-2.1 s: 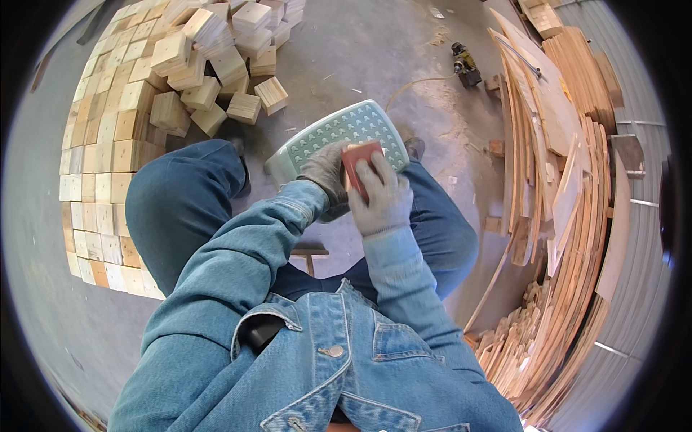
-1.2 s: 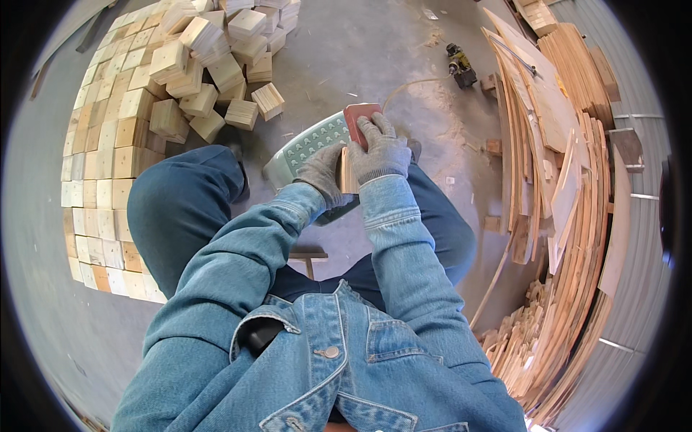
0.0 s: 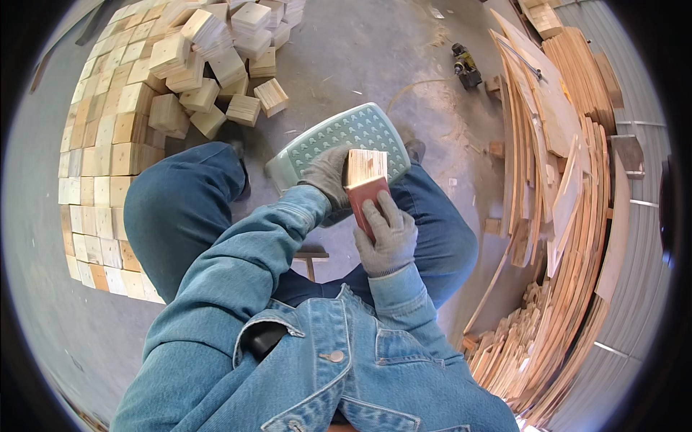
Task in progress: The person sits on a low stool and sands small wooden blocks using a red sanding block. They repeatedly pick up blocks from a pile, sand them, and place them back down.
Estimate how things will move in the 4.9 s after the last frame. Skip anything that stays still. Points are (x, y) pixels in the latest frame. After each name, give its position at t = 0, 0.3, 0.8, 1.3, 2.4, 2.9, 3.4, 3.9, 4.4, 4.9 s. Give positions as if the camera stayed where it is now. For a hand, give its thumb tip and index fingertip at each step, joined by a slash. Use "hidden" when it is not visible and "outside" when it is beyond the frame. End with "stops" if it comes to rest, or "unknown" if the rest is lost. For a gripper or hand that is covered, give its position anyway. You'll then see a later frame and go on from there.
red sanding block: (371, 205) (368, 126) (368, 201) (370, 173) (370, 181) (376, 196) (374, 128) (375, 190) (373, 186) (378, 128)
right hand: (359, 233)/(366, 204) (356, 148)/(366, 123) (357, 229)/(364, 201) (356, 198)/(366, 168) (361, 207)/(367, 178) (361, 222)/(370, 193) (361, 149)/(371, 123) (365, 216)/(372, 186) (359, 211)/(368, 181) (366, 150)/(376, 124)

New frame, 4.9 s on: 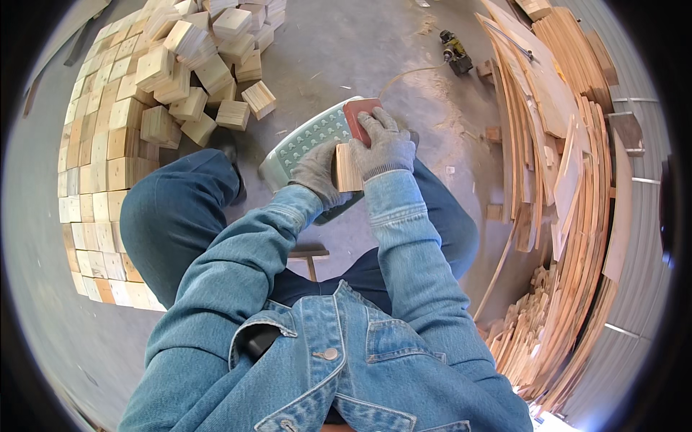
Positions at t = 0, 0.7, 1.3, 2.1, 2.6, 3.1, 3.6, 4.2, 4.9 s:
red sanding block: (365, 122) (378, 130) (385, 178) (388, 179) (388, 190) (382, 128) (383, 194) (378, 187) (362, 159)
right hand: (356, 145)/(364, 119) (367, 148)/(375, 123) (373, 200)/(381, 171) (374, 200)/(383, 172) (373, 213)/(384, 184) (370, 146)/(379, 121) (368, 219)/(378, 190) (363, 211)/(373, 179) (350, 184)/(359, 153)

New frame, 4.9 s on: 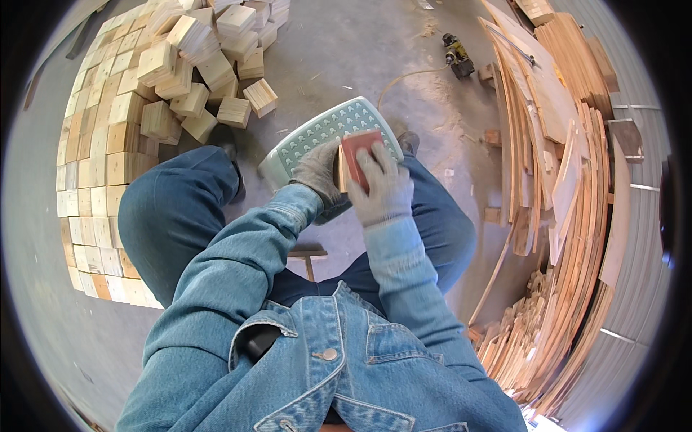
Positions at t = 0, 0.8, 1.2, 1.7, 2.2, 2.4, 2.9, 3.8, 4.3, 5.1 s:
red sanding block: (364, 159) (401, 130) (417, 140) (417, 138) (419, 139) (418, 143) (418, 155) (369, 140) (374, 192) (355, 168)
small wooden block: (356, 167) (359, 169) (349, 167) (345, 159) (335, 165) (338, 167) (330, 161) (341, 163) stops
left hand: (357, 186)/(346, 148) (363, 191)/(352, 148) (345, 197)/(333, 143) (325, 184)/(335, 131) (316, 202)/(332, 160) (325, 199)/(325, 146) (315, 132)/(332, 137) (342, 187)/(330, 145) stops
right hand: (352, 184)/(361, 153) (392, 148)/(404, 122) (404, 159)/(422, 136) (402, 161)/(419, 136) (406, 162)/(424, 138) (406, 163)/(423, 139) (406, 175)/(423, 151) (356, 165)/(369, 136) (359, 216)/(371, 186) (343, 193)/(352, 160)

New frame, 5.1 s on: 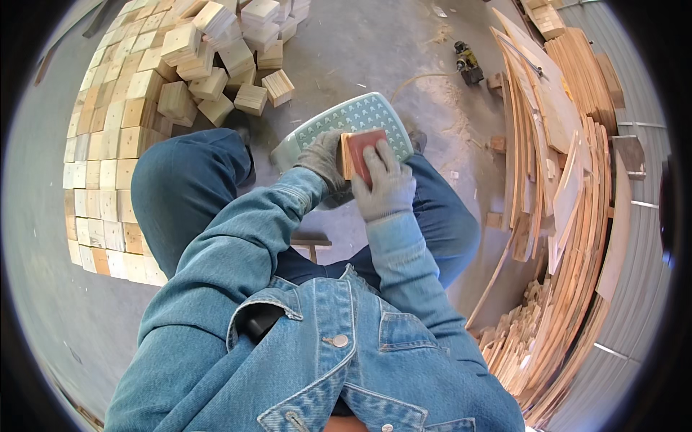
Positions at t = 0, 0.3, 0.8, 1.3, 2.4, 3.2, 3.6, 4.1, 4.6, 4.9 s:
red sanding block: (370, 157) (376, 146) (370, 154) (372, 198) (365, 140) (372, 138) (374, 179) (375, 127) (373, 199) (372, 135)
right hand: (357, 180)/(368, 149) (361, 166)/(374, 136) (358, 177)/(368, 148) (360, 224)/(369, 194) (352, 164)/(364, 135) (358, 159)/(370, 130) (359, 202)/(371, 172) (361, 146)/(375, 121) (360, 225)/(369, 195) (359, 154)/(372, 126)

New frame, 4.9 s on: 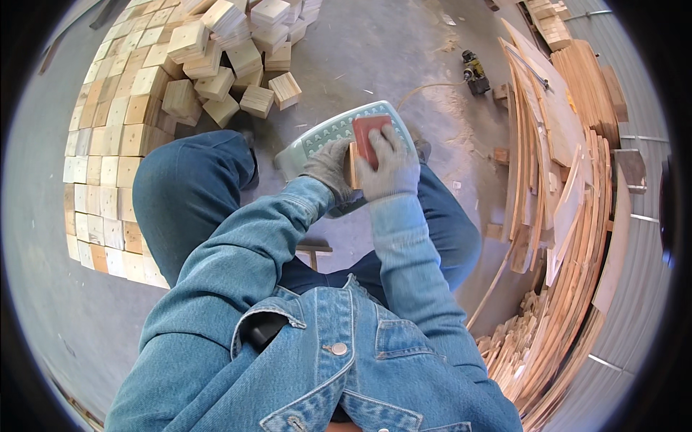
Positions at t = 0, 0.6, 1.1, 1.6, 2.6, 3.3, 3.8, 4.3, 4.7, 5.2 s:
red sanding block: (374, 141) (374, 202) (385, 149) (394, 168) (394, 137) (395, 180) (401, 163) (401, 166) (397, 159) (389, 164)
right hand: (360, 160)/(374, 132) (360, 229)/(373, 200) (367, 170)/(382, 140) (379, 188)/(394, 161) (381, 157)/(392, 131) (380, 202)/(393, 172) (384, 183)/(401, 156) (387, 186)/(402, 159) (382, 181)/(397, 152) (376, 186)/(389, 157)

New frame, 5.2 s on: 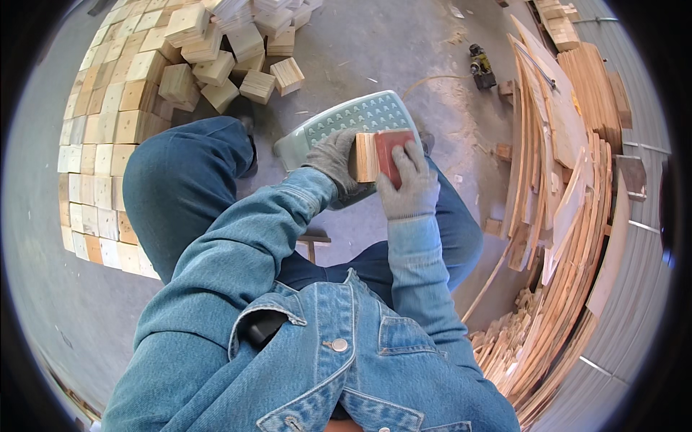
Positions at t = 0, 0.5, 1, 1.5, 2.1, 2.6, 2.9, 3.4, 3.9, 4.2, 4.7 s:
red sanding block: (396, 158) (387, 158) (375, 140) (379, 185) (384, 119) (384, 193) (389, 141) (388, 184) (395, 151) (400, 136) (404, 176)
right hand: (381, 180)/(396, 151) (370, 183)/(386, 151) (360, 163)/(373, 131) (364, 212)/(377, 179) (370, 138)/(385, 113) (370, 219)/(383, 189) (375, 161)/(389, 134) (372, 209)/(387, 179) (382, 173)/(395, 145) (385, 158)/(400, 131) (388, 196)/(404, 170)

